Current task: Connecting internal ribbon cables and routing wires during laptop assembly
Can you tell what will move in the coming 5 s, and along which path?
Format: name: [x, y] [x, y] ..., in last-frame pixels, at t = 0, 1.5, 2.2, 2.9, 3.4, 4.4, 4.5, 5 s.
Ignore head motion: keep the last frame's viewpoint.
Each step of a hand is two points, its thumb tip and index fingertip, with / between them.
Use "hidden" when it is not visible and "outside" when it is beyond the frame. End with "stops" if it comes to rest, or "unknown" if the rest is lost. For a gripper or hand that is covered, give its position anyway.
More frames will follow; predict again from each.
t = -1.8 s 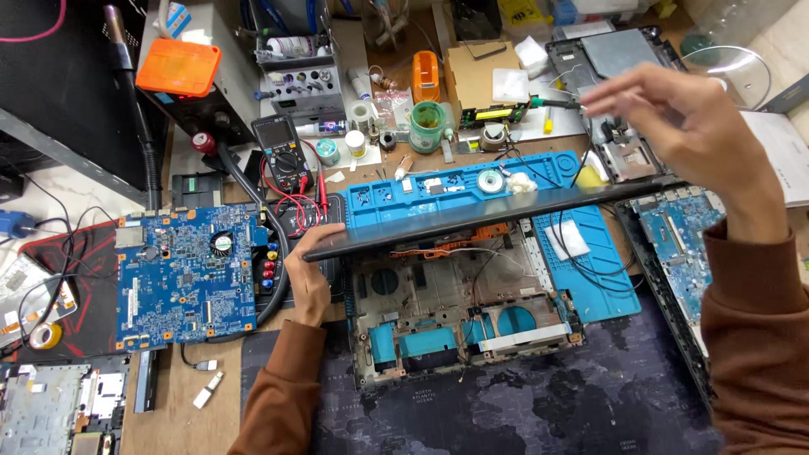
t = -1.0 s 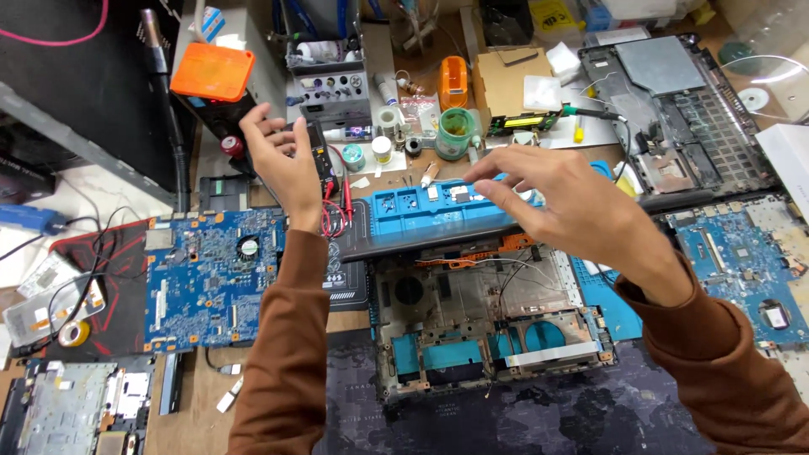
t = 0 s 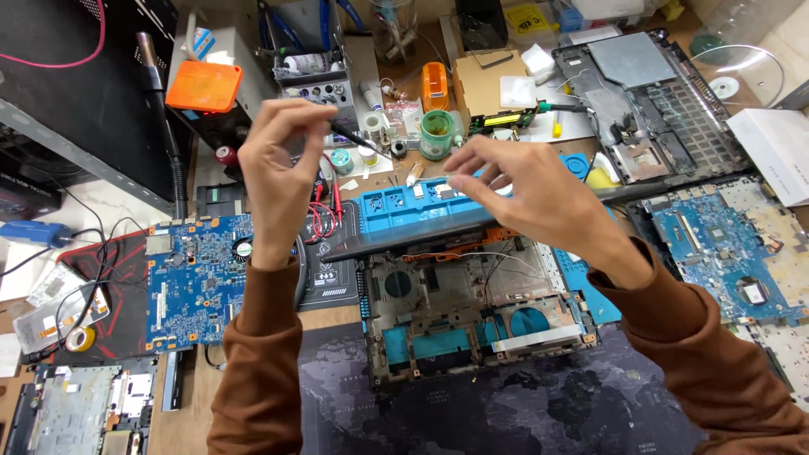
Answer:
black screwdriver with blue cap: [359, 140] [658, 136] [588, 159] [582, 163] [586, 164] [599, 166] [601, 166] [611, 166]
left hand: [326, 124]/[332, 110] [301, 190]/[368, 207] [385, 171]/[388, 176] [387, 194]/[390, 194] [431, 173]/[430, 173] [461, 202]/[454, 182] [460, 202]/[449, 188] [460, 172]/[462, 168]
right hand: [453, 189]/[448, 175] [664, 108]/[619, 150] [607, 137]/[580, 183] [608, 154]/[585, 195] [612, 157]/[588, 197] [629, 163]/[593, 200] stops

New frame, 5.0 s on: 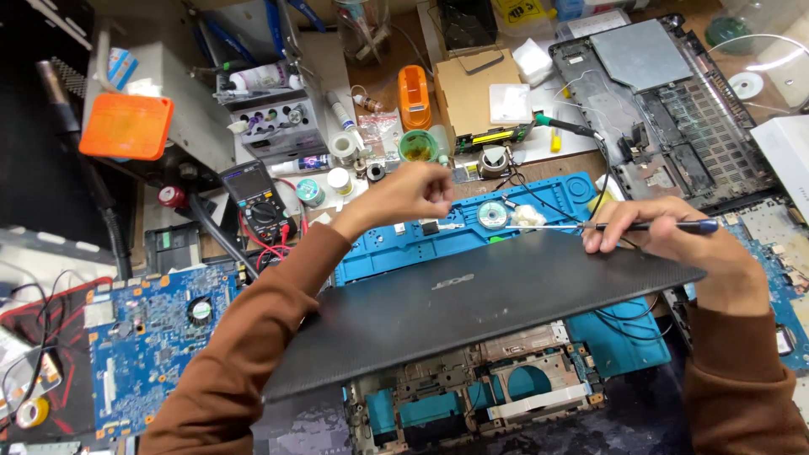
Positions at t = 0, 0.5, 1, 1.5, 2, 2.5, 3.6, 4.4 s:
black Acer laptop with exposed chassis: [474, 322] [462, 333] [466, 340] [466, 340] [466, 340] [466, 340] [462, 320] [446, 291]
black screwdriver with blue cap: [626, 226] [679, 202] [799, 160] outside [608, 374] [569, 377] [465, 355] [329, 317]
left hand: [444, 210]/[447, 207] [326, 257]/[320, 253] [282, 318]/[279, 314] [381, 369]/[385, 362] [441, 389]/[442, 376] [430, 388]/[433, 380] [309, 317]/[317, 303] [317, 291]/[320, 262]
right hand: [654, 228]/[603, 255] [687, 178]/[669, 190] outside outside [615, 374]/[648, 356] [571, 375]/[602, 354] [464, 357]/[485, 329] [333, 323]/[334, 303]

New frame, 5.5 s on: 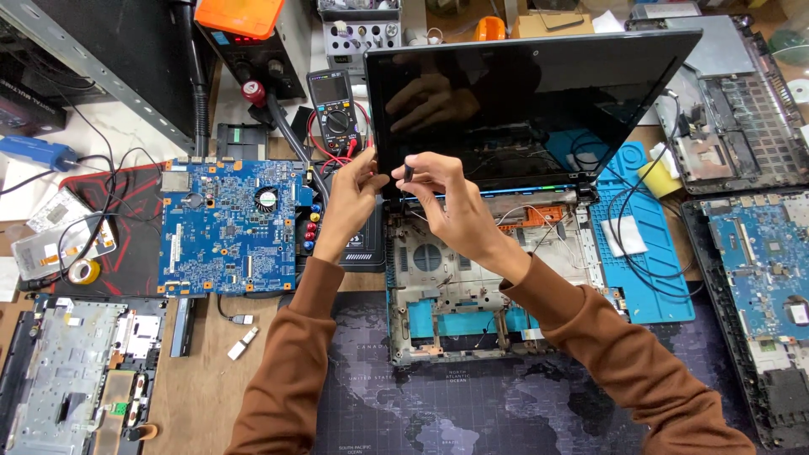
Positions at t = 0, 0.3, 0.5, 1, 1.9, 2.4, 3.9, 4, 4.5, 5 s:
black screwdriver with blue cap: [407, 174] [405, 173] [403, 177] [399, 174] [399, 174] [402, 173] [395, 172] [395, 169] [402, 165] [393, 159]
left hand: [385, 177]/[390, 154] [385, 180]/[393, 160] [383, 177]/[394, 159] [379, 181]/[391, 162] [380, 178]/[397, 149] [378, 180]/[395, 154] [373, 178]/[386, 165] stops
right hand: [410, 182]/[411, 155] [401, 187]/[407, 158] [395, 183]/[407, 166] [397, 179]/[401, 163] [396, 179]/[403, 164] [402, 179]/[408, 165] [390, 177]/[390, 158] [399, 170]/[394, 155] [392, 170]/[398, 152] [387, 162]/[384, 146]

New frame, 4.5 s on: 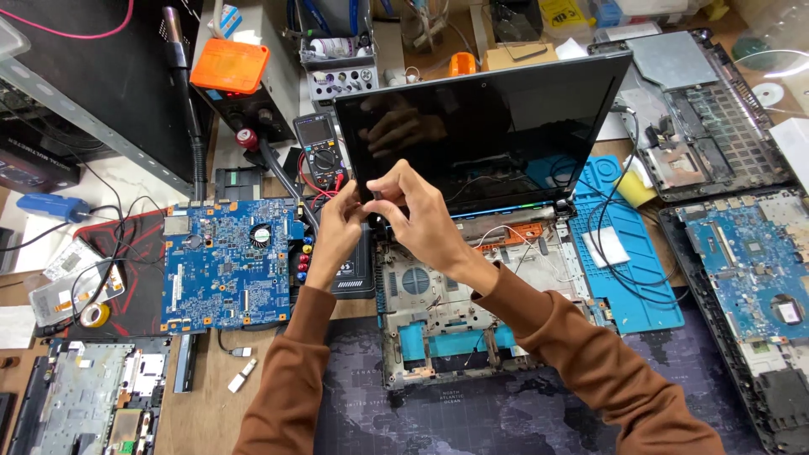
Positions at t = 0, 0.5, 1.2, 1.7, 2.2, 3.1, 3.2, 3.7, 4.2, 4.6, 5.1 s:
black Acer laptop with exposed chassis: [478, 217] [476, 217] [474, 218] [473, 216] [475, 217] [479, 225] [481, 228] [485, 249] [487, 250] [488, 256] [490, 296]
black screwdriver with blue cap: [375, 197] [366, 193] [369, 195] [416, 164] [578, 47] [615, 100] [625, 118] [638, 154] [708, 176] [740, 173] [754, 204]
left hand: [361, 210]/[370, 200] [368, 204]/[372, 198] [376, 199]/[379, 185] [370, 202]/[373, 178] [370, 203]/[372, 171] [381, 222]/[385, 204] [380, 224]/[382, 210] [378, 228]/[377, 229] [377, 231]/[379, 228] [370, 234]/[380, 222] [373, 252]/[382, 252]
right hand: [366, 202]/[371, 186] [361, 195]/[357, 181] [367, 197]/[365, 182] [413, 170]/[412, 149] [562, 100]/[579, 25] [589, 114]/[605, 76] [595, 123]/[612, 88] [612, 150]/[632, 128] [643, 161]/[670, 127] [673, 150]/[683, 141] [677, 185]/[690, 176]

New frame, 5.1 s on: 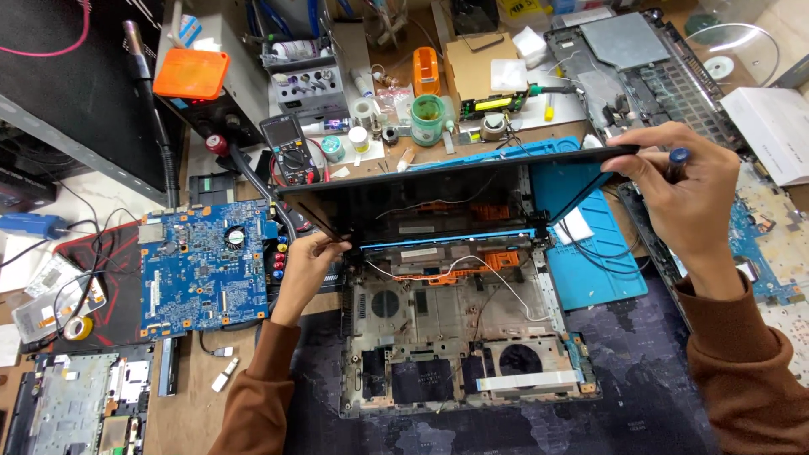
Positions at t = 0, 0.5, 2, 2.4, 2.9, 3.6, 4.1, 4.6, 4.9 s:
black Acer laptop with exposed chassis: [453, 276] [453, 281] [456, 279] [459, 294] [457, 292] [459, 287] stops
black screwdriver with blue cap: [676, 164] [682, 174] [573, 146] [546, 185] [556, 193] [549, 171] [561, 150] [600, 122] [689, 91]
left hand: [344, 245]/[353, 244] [341, 248]/[351, 245] [345, 221]/[352, 230] [344, 219]/[361, 236] [385, 190]/[390, 196] [458, 172]/[457, 165] [464, 164]/[459, 171] [438, 156]/[440, 155] [372, 123]/[375, 139]
right hand: [609, 153]/[619, 143] [614, 170]/[625, 159] [584, 141]/[565, 143] [580, 184]/[557, 189] [583, 206]/[561, 204] [569, 176]/[550, 173] [586, 146]/[568, 146] [633, 116]/[614, 115] [745, 84]/[726, 79]

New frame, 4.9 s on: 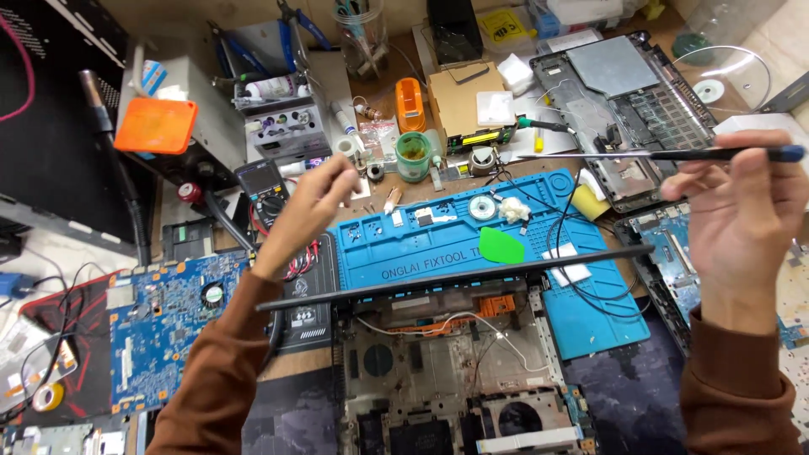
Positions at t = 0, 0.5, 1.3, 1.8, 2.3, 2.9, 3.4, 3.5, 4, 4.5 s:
black screwdriver with blue cap: [689, 154] [722, 209] [621, 330] [627, 332] [642, 333] [642, 301] [592, 284] [594, 287] [584, 284] [580, 295]
left hand: [354, 178]/[358, 193] [249, 271]/[253, 269] [459, 363]/[448, 355] [480, 354]/[478, 345] [495, 349]/[493, 341] [525, 342]/[505, 299] [536, 346]/[523, 319] [533, 343]/[523, 314] stops
right hand: [749, 153]/[727, 143] [794, 225]/[778, 203] [659, 336]/[674, 321] [651, 338]/[669, 321] [670, 338]/[681, 322] [656, 301]/[733, 301] [594, 290]/[614, 279] [594, 291]/[614, 279] [575, 294]/[607, 286] [580, 295]/[603, 289]

